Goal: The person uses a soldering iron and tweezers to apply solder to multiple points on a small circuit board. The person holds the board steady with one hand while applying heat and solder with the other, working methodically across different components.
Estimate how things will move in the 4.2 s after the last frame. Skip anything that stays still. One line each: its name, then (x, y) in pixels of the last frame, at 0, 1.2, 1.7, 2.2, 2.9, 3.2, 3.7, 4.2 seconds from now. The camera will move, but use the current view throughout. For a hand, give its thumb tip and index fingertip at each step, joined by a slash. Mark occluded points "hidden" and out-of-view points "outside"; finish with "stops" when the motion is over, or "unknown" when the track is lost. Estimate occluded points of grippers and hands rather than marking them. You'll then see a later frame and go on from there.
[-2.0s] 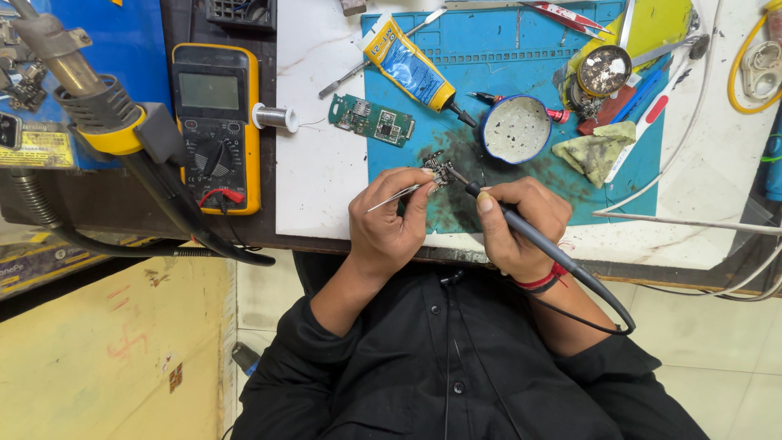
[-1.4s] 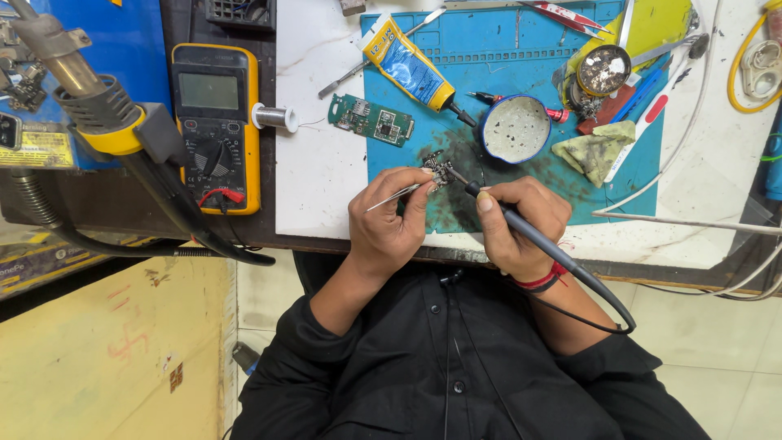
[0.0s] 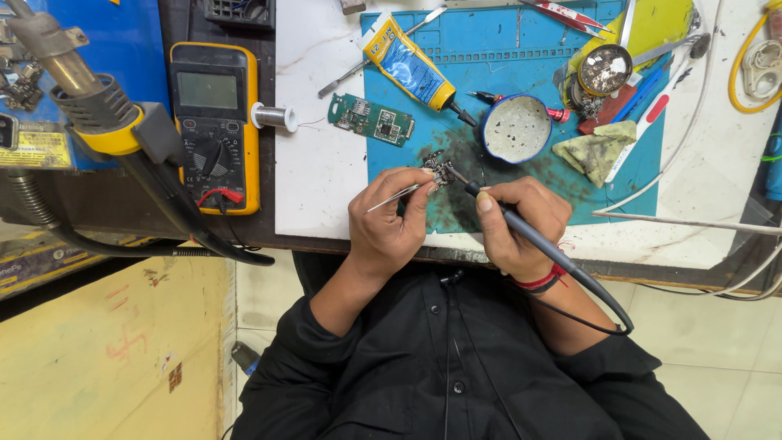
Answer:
gray soldering iron: (535, 237) (469, 209) (465, 215) (523, 226) (546, 242) stops
metal tweezers: (400, 193) (344, 219) (350, 216) (370, 175) (392, 187) stops
left hand: (432, 183)/(424, 174) (375, 206)/(367, 197) (387, 201)/(378, 193) (400, 168)/(396, 162) (421, 181)/(414, 176) stops
right hand: (482, 192)/(489, 195) (440, 196)/(451, 164) (445, 201)/(448, 172) (480, 191)/(492, 179) (485, 204)/(491, 206) stops

